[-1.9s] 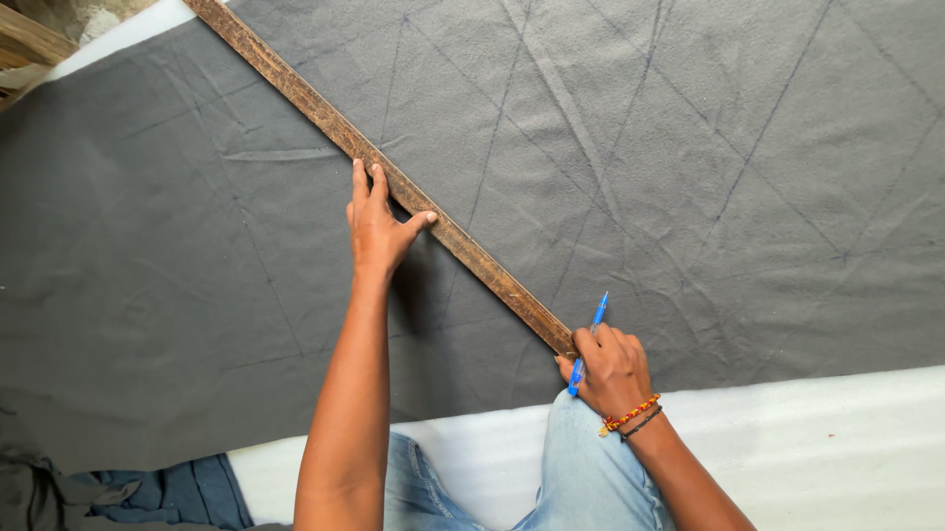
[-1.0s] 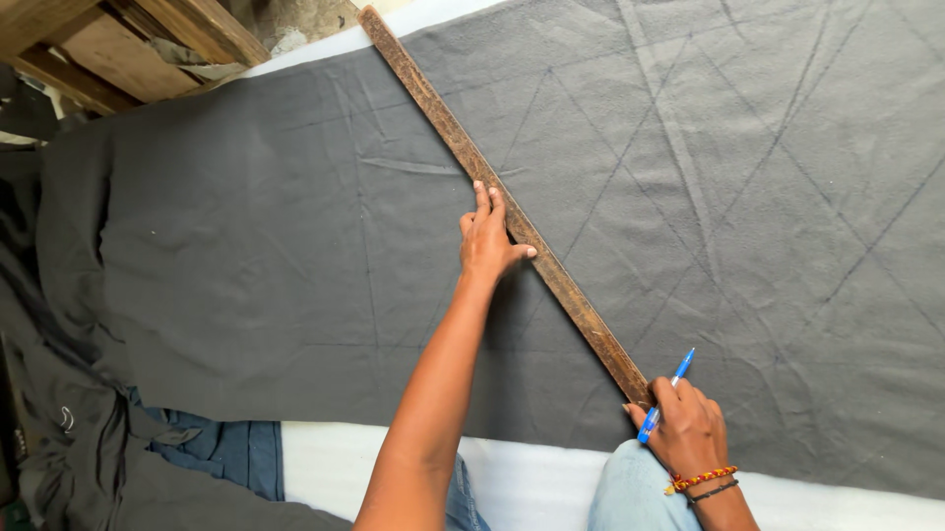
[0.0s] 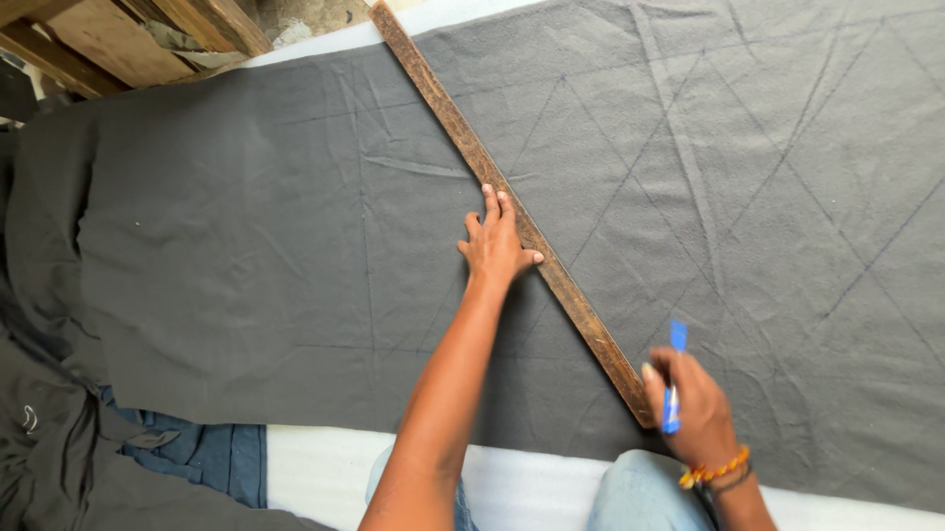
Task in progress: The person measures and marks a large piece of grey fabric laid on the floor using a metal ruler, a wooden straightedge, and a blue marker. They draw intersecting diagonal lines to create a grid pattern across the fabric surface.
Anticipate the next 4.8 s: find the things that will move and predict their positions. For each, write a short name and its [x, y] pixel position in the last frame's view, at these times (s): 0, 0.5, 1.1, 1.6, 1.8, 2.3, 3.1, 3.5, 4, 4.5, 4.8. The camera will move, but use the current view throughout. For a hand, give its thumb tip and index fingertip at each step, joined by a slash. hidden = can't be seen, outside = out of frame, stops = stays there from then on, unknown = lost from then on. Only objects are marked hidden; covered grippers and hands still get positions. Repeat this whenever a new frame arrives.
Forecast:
wooden straightedge: [518, 218] [501, 187] [512, 204] [523, 219] [521, 213] [508, 195] [521, 215] [505, 192] [411, 253] [410, 266] [425, 250]
blue marker pen: [673, 378] [491, 110] [531, 185] [657, 371] [563, 233] [477, 101] [661, 375] [627, 352] [504, 439] [521, 424] [537, 405]
left hand: [538, 260]/[500, 194] [549, 261]/[505, 194] [555, 259]/[514, 197] [552, 264]/[507, 198] [552, 258]/[510, 196] [552, 265]/[510, 198] [547, 263]/[503, 198] [552, 251]/[506, 189] [444, 263]/[399, 242] [434, 273]/[388, 255] [450, 253]/[402, 236]
right hand: [644, 374]/[651, 359] [471, 104]/[470, 92] [515, 182]/[518, 177] [638, 368]/[639, 363] [550, 238]/[552, 237] [454, 90]/[455, 83] [647, 371]/[645, 354] [598, 367]/[612, 330] [472, 452]/[493, 415] [496, 436]/[509, 403] [510, 418]/[526, 386]

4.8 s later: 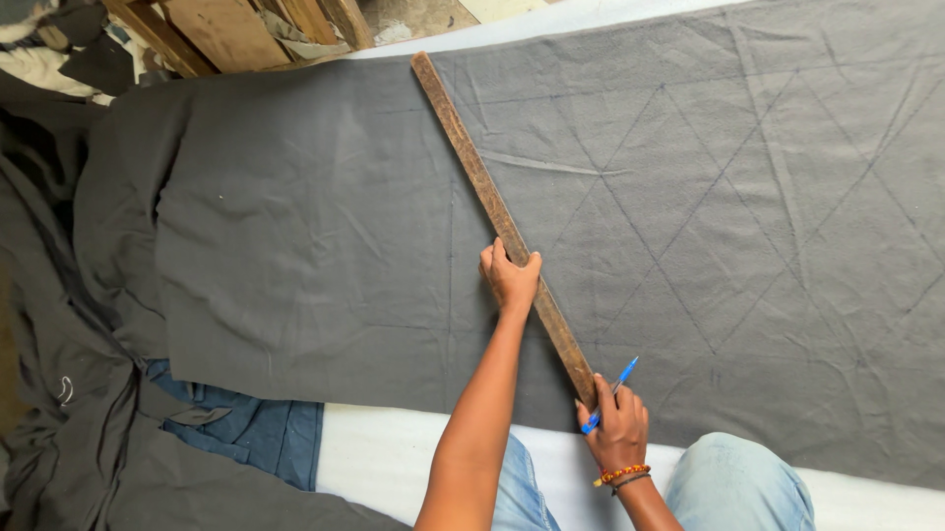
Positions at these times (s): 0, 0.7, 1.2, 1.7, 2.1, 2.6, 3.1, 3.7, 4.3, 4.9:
blue marker pen: [610, 395] [624, 396] [626, 394] [624, 393] [622, 392] [623, 393] [625, 395] [636, 332] [480, 113] [554, 230]
left hand: [541, 241]/[493, 223] [549, 247]/[507, 229] [552, 244]/[507, 226] [551, 238]/[504, 221] [550, 237]/[505, 220] [556, 246]/[498, 223] [543, 298]/[512, 237] [554, 292]/[516, 228] [558, 297]/[527, 238] [560, 294]/[530, 232]
right hand: [581, 407]/[599, 376] [595, 403]/[610, 379] [594, 401]/[610, 378] [594, 399]/[610, 378] [593, 400]/[610, 378] [594, 399]/[610, 377] [594, 402]/[609, 380] [622, 329]/[622, 305] [469, 108]/[469, 100] [549, 233]/[545, 223]

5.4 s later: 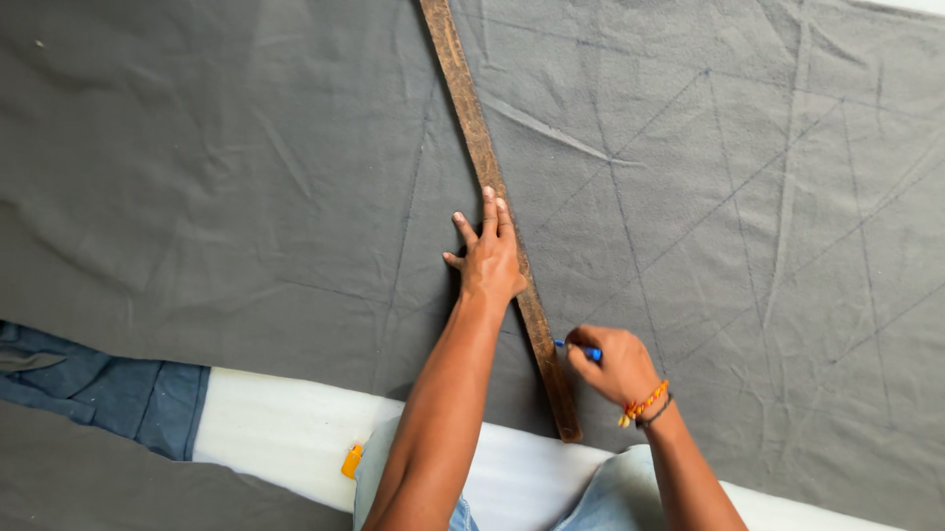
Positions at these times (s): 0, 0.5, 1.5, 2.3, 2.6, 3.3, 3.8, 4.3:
wooden straightedge: [498, 199] [496, 191] [497, 199] [500, 209] [498, 207] [313, 280] [304, 336] [316, 333]
blue marker pen: [580, 350] [499, 81] [604, 350] [737, 435] [799, 517] outside outside outside
left hand: [514, 282]/[499, 201] [520, 282]/[501, 203] [517, 279]/[501, 200] [558, 328]/[507, 295] [561, 357]/[530, 337] [328, 443]/[303, 414] [323, 477]/[290, 457] [339, 474]/[316, 460]
right hand: [574, 349]/[571, 342] [481, 57]/[489, 77] [593, 351]/[594, 339] [695, 425]/[704, 413] [753, 493]/[765, 486] outside outside outside

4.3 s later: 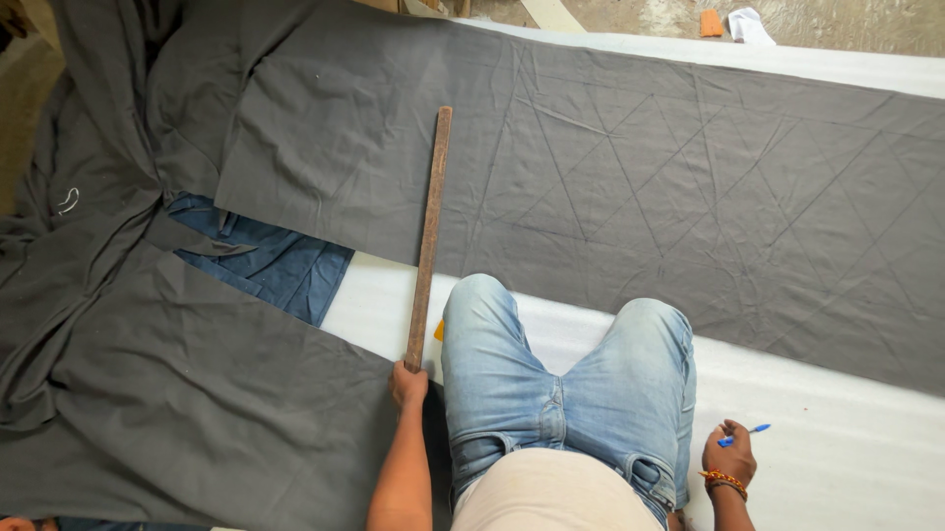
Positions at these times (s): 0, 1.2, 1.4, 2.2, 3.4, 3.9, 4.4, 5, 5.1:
wooden straightedge: [428, 242] [448, 207] [472, 180] [512, 167] [514, 160] [497, 171] stops
blue marker pen: [744, 435] [767, 352] [671, 287] [563, 271] [564, 283] [562, 284] stops
left hand: [425, 361]/[406, 354] [411, 329]/[399, 319] [412, 296]/[399, 282] [421, 262]/[412, 247] [418, 254]/[401, 239] [456, 220]/[439, 202] [467, 205]/[453, 190] stops
right hand: [719, 418]/[730, 412] [747, 338]/[749, 335] [651, 294]/[652, 274] [552, 282]/[551, 262] [552, 298]/[553, 276] [552, 298]/[552, 278] stops

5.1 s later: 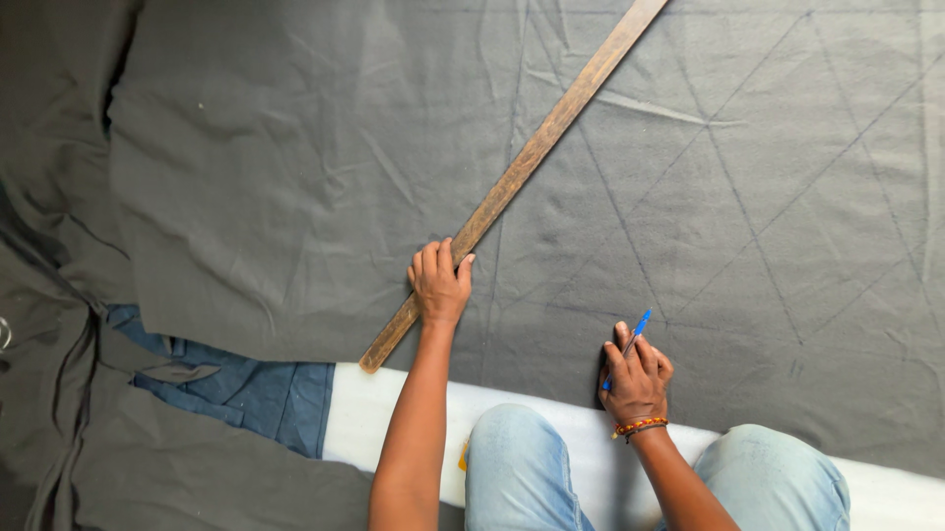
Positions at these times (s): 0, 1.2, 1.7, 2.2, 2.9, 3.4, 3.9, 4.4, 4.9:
wooden straightedge: [512, 180] [519, 163] [523, 159] [524, 163] [538, 157] [532, 162] [531, 160] [513, 170] [436, 137]
blue marker pen: [626, 350] [618, 348] [616, 352] [664, 231] [630, 93] [553, 197] [657, 60] [583, 300] [667, 341]
left hand: [473, 253]/[449, 234] [470, 257]/[440, 224] [515, 152]/[548, 129] [500, 159]/[546, 132] [507, 160]/[554, 134] [514, 158]/[555, 134] [505, 160]/[553, 133] [502, 157]/[520, 121] [451, 166]/[416, 165]
right hand: [609, 368]/[609, 344] [602, 363]/[602, 343] [603, 369]/[602, 346] [658, 246]/[662, 215] [623, 70]/[626, 59] [547, 186]/[539, 191] [651, 38]/[653, 31] [575, 308]/[577, 284] [636, 355]/[640, 335]

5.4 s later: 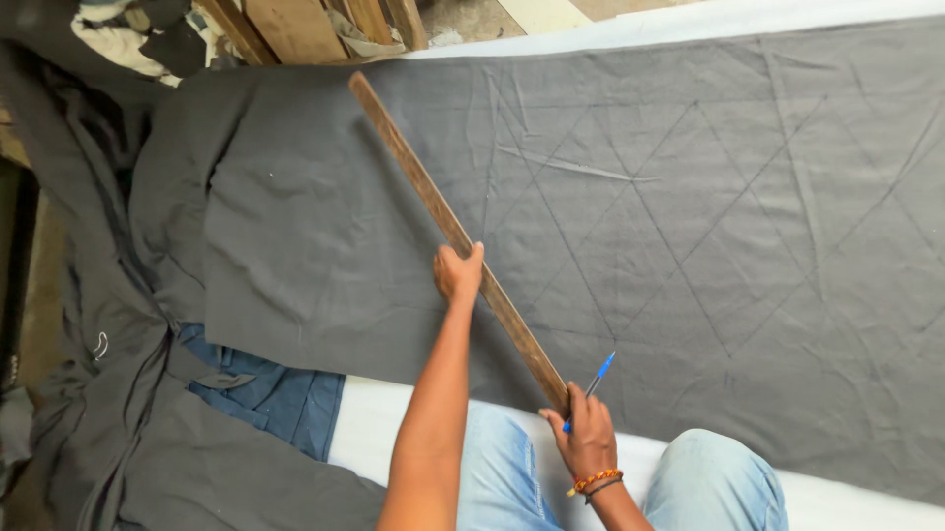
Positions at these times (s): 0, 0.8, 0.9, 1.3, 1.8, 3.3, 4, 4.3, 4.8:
wooden straightedge: [465, 248] [483, 277] [484, 276] [479, 275] [482, 275] [483, 270] [490, 271] [495, 269] [496, 262]
blue marker pen: [589, 392] [583, 411] [582, 410] [582, 411] [585, 410] [587, 410] [555, 307] [516, 261] [525, 277]
left hand: [485, 233]/[454, 245] [509, 270]/[479, 281] [507, 272]/[480, 283] [507, 275]/[479, 285] [508, 271]/[480, 282] [513, 323]/[482, 271] [522, 330]/[495, 271] [519, 327]/[498, 274] [517, 326]/[503, 276]
right hand: [546, 414]/[574, 385] [553, 445]/[569, 416] [551, 446]/[567, 417] [549, 447]/[566, 420] [550, 445]/[567, 419] [550, 444]/[569, 420] [544, 316]/[542, 294] [508, 260]/[506, 252] [516, 276]/[512, 267]

